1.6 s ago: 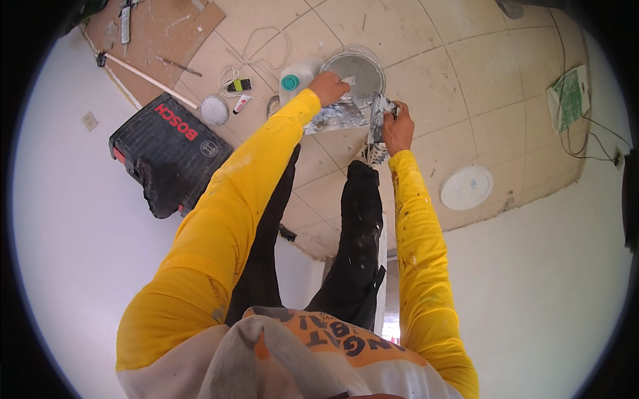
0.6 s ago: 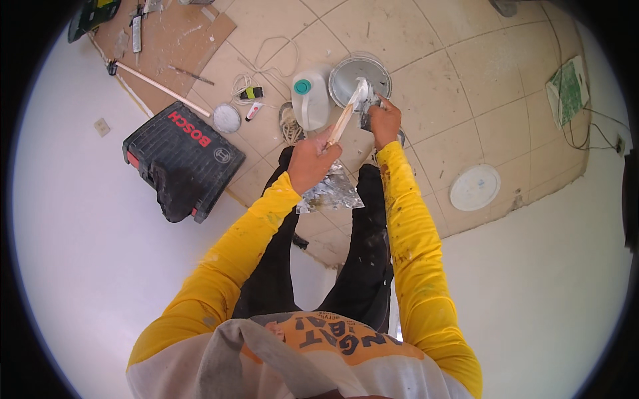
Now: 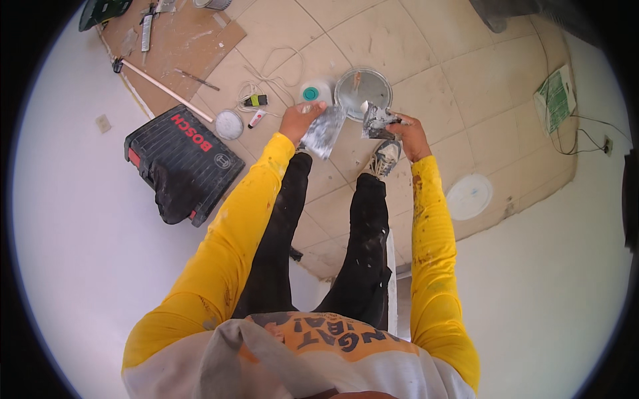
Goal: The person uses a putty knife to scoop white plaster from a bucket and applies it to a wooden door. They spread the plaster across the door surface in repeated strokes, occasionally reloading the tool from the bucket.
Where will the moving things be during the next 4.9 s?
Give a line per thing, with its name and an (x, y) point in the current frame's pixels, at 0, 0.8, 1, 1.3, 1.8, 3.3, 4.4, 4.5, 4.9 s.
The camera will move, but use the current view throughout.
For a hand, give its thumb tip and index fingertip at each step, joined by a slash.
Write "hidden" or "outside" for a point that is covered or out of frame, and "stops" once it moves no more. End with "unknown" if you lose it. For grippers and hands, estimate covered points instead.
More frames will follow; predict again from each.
shiny metal scraper blade: (323, 132) (335, 110) (346, 115) (347, 213) (366, 379) outside outside outside outside
dark metal putty knife: (378, 121) (391, 126) (422, 182) (377, 292) (353, 382) hidden outside outside outside
left hand: (326, 107)/(323, 109) (322, 88)/(336, 86) (318, 94)/(346, 90) (321, 188)/(366, 178) (367, 391)/(395, 377) outside outside outside outside
right hand: (388, 129)/(383, 115) (393, 155)/(381, 137) (410, 202)/(421, 184) (379, 303)/(387, 292) (362, 390)/(368, 382) unknown

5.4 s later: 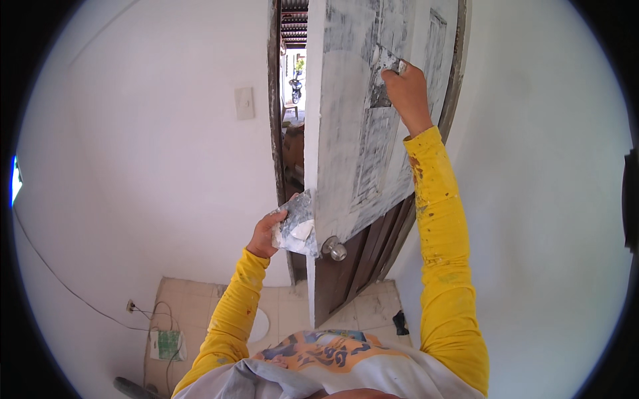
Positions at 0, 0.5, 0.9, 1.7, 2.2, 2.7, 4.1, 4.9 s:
dark metal putty knife: (383, 77) (381, 72) (359, 70) (380, 73) (367, 80) (373, 79) (367, 42) (387, 31)
right hand: (388, 73)/(386, 70) (382, 69)/(381, 59) (358, 83)/(363, 59) (383, 70)/(381, 55) (367, 78)/(369, 59) (373, 77)/(366, 68) (362, 32)/(363, 29) (385, 16)/(387, 20)

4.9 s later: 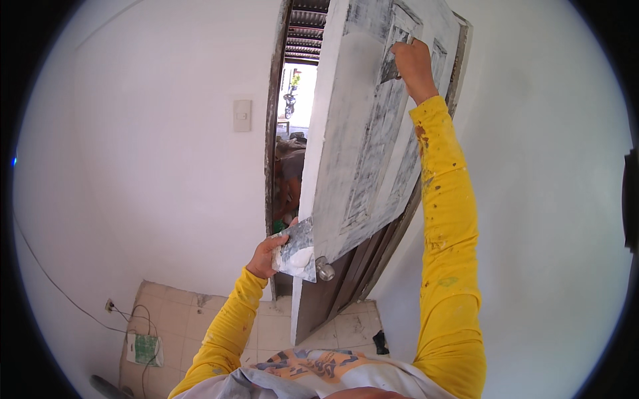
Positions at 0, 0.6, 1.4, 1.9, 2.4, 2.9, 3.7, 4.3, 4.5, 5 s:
dark metal putty knife: (393, 60) (394, 68) (403, 48) (395, 45) (335, 55) (343, 27) (385, 26) (378, 49) (384, 23) (373, 10)
paneled wooden door: (370, 180) (371, 178) (374, 177) (373, 177) (367, 179) (370, 176) (369, 167) (361, 165) (366, 164) (364, 155)
right hand: (394, 45)/(395, 49) (394, 60)/(390, 58) (402, 39)/(403, 41) (393, 30)/(396, 33) (340, 69)/(342, 42) (348, 42)/(349, 23) (386, 10)/(385, 15) (376, 42)/(374, 44) (383, 13)/(379, 19) (374, 17)/(367, 2)

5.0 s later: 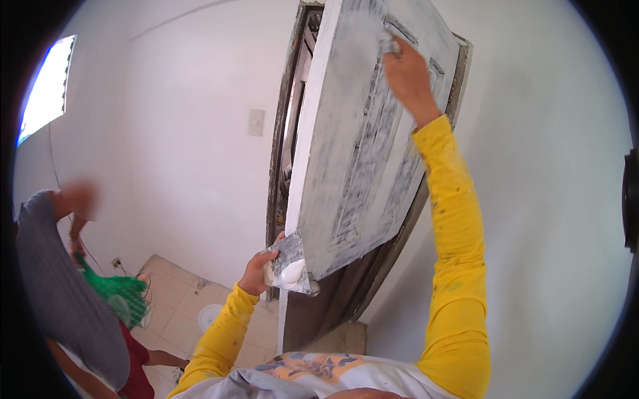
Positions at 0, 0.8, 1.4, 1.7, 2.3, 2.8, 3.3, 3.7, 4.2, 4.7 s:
dark metal putty knife: (388, 45) (393, 26) (403, 44) (373, 38) (381, 34) (369, 21) (374, 7) (373, 57) (373, 2) (349, 110)
right hand: (387, 54)/(383, 35) (397, 39)/(391, 16) (403, 34)/(404, 38) (370, 32)/(374, 29) (374, 15)/(369, 25) (362, 12)/(370, 12) (372, 14)/(371, 1) (368, 63)/(364, 39) (371, 16)/outside (360, 117)/(346, 94)

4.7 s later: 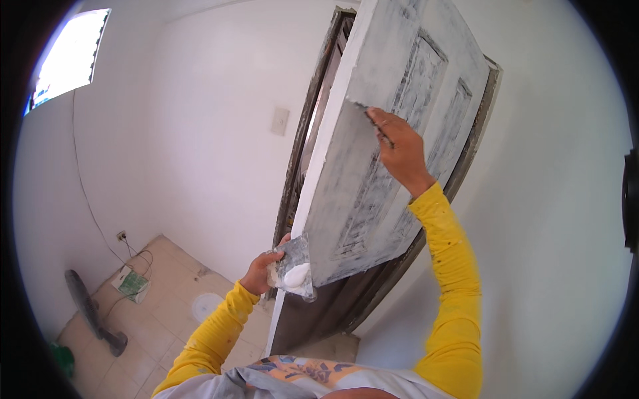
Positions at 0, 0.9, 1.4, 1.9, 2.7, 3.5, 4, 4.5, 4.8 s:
shiny metal scraper blade: (293, 267) (285, 269) (284, 265) (280, 267) (270, 267) (282, 219) (336, 209) (267, 235) (283, 245)
dark metal putty knife: (372, 122) (381, 35) (365, 21) (337, 76) (356, 238) (323, 265) (305, 276) (374, 226) (447, 56)
paneled wooden door: (379, 198) (375, 192) (380, 197) (374, 201) (375, 210) (375, 210) (375, 210) (375, 210) (395, 187)
left hand: (280, 254)/(293, 238) (276, 255)/(290, 240) (277, 253)/(291, 238) (273, 253)/(286, 238) (256, 254)/(271, 247) (266, 218)/(277, 218) (339, 208)/(332, 203) (257, 227)/(269, 216) (272, 228)/(286, 219)
right hand: (382, 130)/(371, 105) (385, 53)/(377, 23) (382, 25)/(375, 13) (361, 97)/(341, 76) (357, 247)/(353, 225) (334, 288)/(321, 260) (309, 285)/(302, 269) (385, 236)/(383, 221) (449, 59)/(452, 50)

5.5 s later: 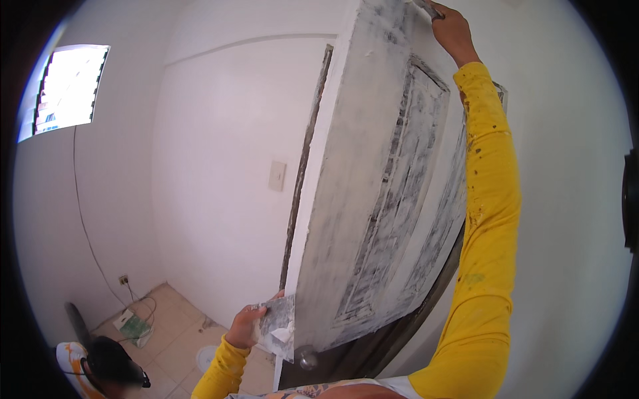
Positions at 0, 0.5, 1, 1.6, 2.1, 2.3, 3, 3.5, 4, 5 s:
dark metal putty knife: (426, 8) outside (412, 59) (407, 75) (402, 91) (432, 63) (401, 56) outside stops
right hand: (436, 15)/(424, 3) (439, 1)/outside (420, 72)/(407, 50) outside (410, 109)/(398, 84) (445, 79)/(434, 57) (413, 69)/(397, 44) outside outside outside

